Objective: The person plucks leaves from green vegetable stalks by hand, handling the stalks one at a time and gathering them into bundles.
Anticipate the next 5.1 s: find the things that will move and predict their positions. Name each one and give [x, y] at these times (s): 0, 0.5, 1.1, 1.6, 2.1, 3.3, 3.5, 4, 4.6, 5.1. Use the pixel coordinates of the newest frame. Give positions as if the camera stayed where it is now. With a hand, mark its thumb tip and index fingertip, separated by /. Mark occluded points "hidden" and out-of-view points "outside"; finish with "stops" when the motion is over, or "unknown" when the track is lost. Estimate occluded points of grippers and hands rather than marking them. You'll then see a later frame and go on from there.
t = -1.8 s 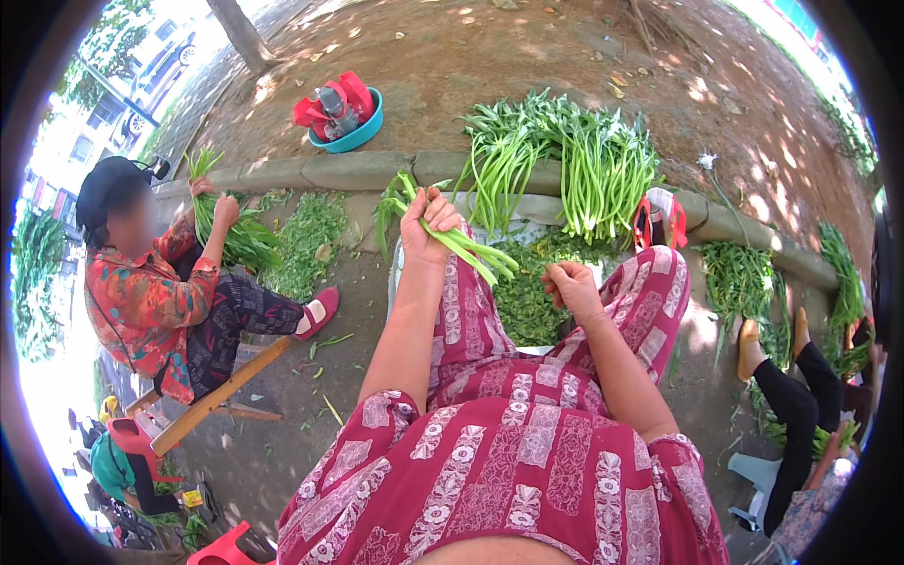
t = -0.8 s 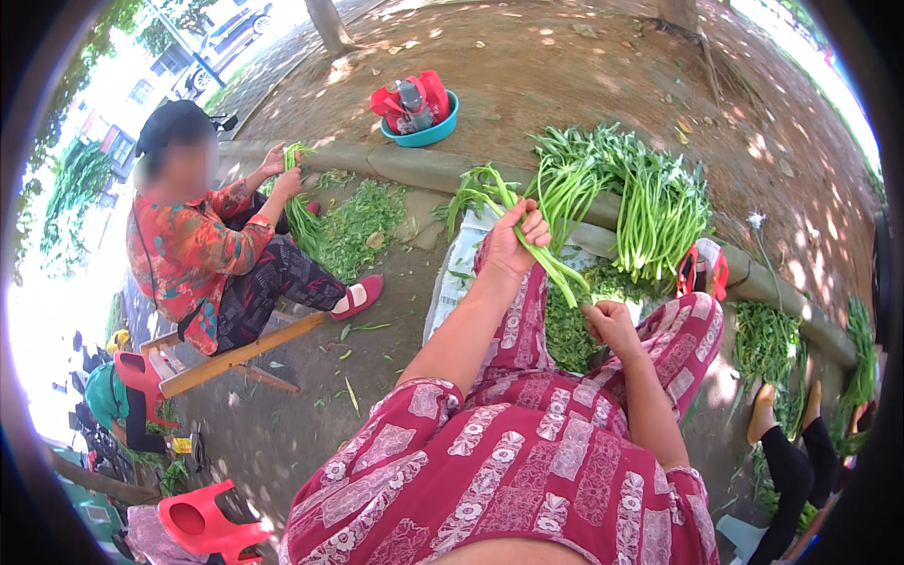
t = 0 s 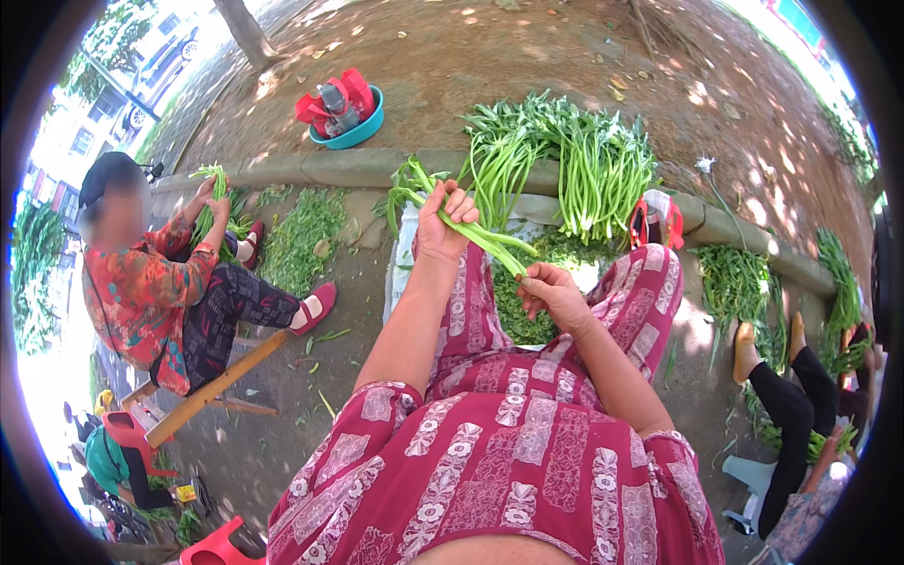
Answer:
right hand: [526, 280]/[526, 281] [532, 273]/[529, 275] [535, 281]/[534, 284] [533, 277]/[535, 281] [527, 281]/[530, 284] [535, 270]/[524, 268] [538, 267]/[527, 268] [538, 270]/[531, 267] [538, 265]/[533, 253] [545, 259]/[535, 262]

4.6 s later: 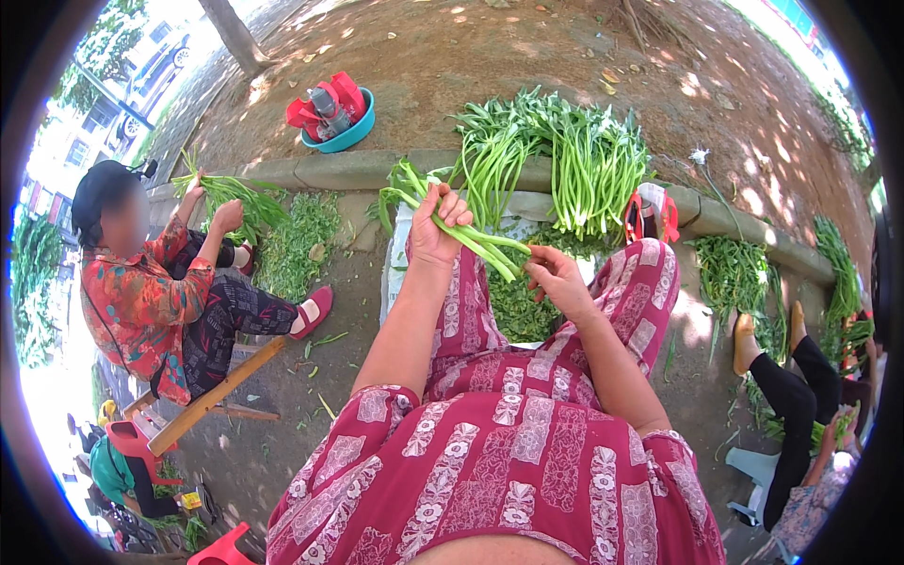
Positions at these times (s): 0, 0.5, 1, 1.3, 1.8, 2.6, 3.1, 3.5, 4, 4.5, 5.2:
right hand: [531, 264]/[526, 252] [537, 258]/[528, 262] [537, 270]/[536, 276] [536, 277]/[539, 280] [542, 281]/[540, 286] [529, 268]/[531, 259] [529, 270]/[530, 262] [529, 271]/[527, 266] [533, 270]/[533, 266] [548, 257]/[548, 264] [524, 269]/[514, 264]

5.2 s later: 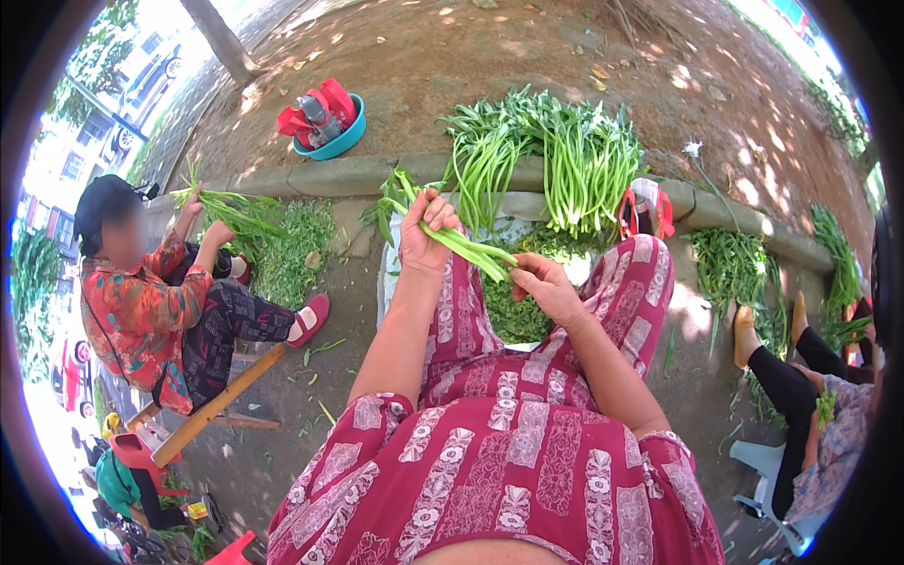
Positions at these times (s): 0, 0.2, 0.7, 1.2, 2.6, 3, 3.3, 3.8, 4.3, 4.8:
right hand: [516, 270]/[506, 265] [518, 269]/[505, 268] [521, 268]/[510, 273] [522, 278]/[514, 285] [516, 273]/[514, 267] [519, 274]/[517, 270] [519, 274]/[518, 275] [537, 268]/[529, 274] [523, 270]/[513, 262] [512, 281]/[504, 280]

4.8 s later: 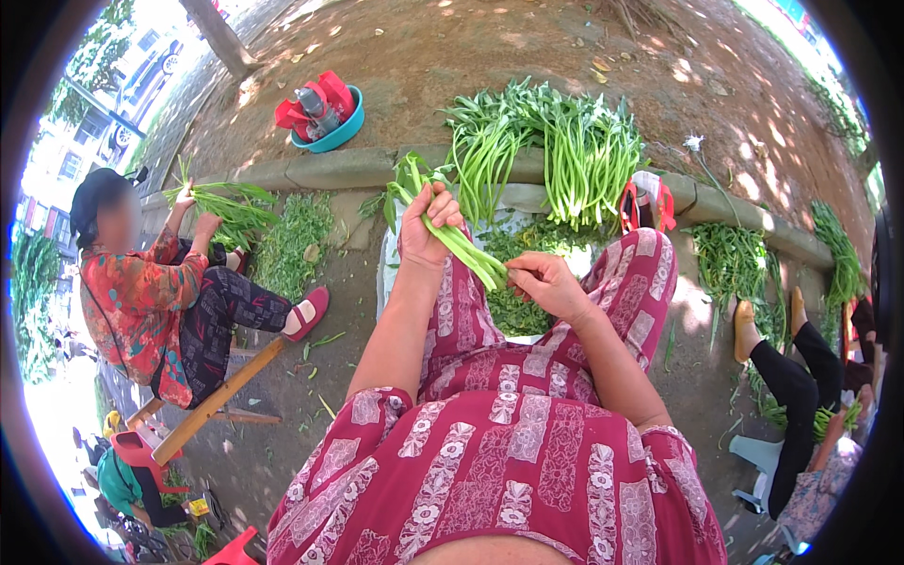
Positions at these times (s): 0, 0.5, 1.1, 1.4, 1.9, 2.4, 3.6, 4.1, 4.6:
right hand: [513, 273]/[505, 272] [515, 274]/[510, 276] [521, 263]/[516, 269] [542, 258]/[538, 261] [525, 265]/[525, 267] [512, 271]/[502, 268] [527, 264]/[526, 277] [517, 266]/[515, 253] [519, 261]/[518, 256]

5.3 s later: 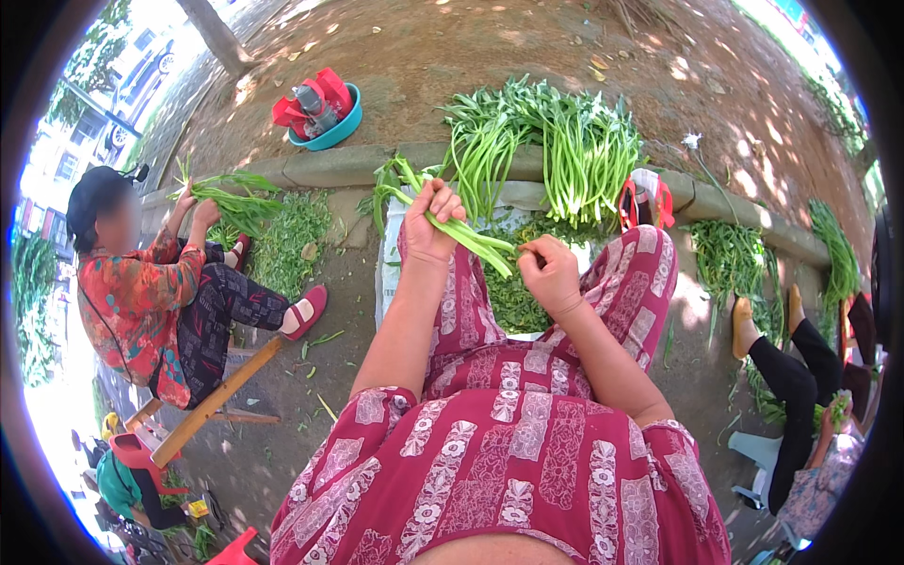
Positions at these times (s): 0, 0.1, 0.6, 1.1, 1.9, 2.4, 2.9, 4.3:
bunch of green vegetable stalks: [444, 226] [441, 226] [439, 227] [443, 228] [445, 232] [445, 221] [468, 181] [444, 185]
left hand: [426, 182]/[438, 184] [424, 182]/[435, 183] [422, 183]/[432, 186] [430, 183]/[440, 186] [438, 184]/[448, 188] [436, 178]/[443, 181] [461, 139]/[471, 141] [426, 142]/[436, 141]
right hand: [528, 254]/[527, 252] [539, 253]/[536, 251] [529, 263]/[533, 257] [515, 264]/[512, 258] [505, 282]/[502, 275] [511, 266]/[511, 263] [536, 225]/[530, 226] [514, 216]/[505, 218]

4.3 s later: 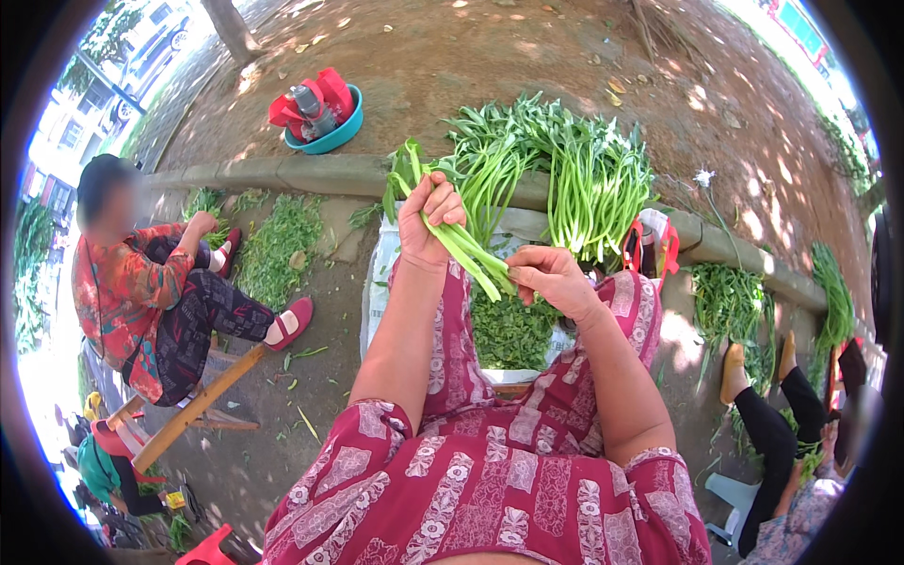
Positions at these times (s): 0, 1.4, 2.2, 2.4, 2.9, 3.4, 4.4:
bunch of green vegetable stalks: [439, 230] [446, 226] [466, 224] [465, 225] [452, 222] [433, 224] [456, 231]
left hand: [423, 176]/[435, 178] [429, 177]/[441, 178] [447, 179]/[457, 185] [450, 180]/[460, 184] [434, 177]/[442, 182] [409, 176]/[416, 179] [440, 180]/[452, 183]
right hand: [513, 272]/[503, 271] [519, 267]/[520, 260] [539, 258]/[543, 260] [540, 255]/[545, 255] [565, 239]/[558, 245] [542, 255]/[532, 253] [535, 263]/[533, 265]

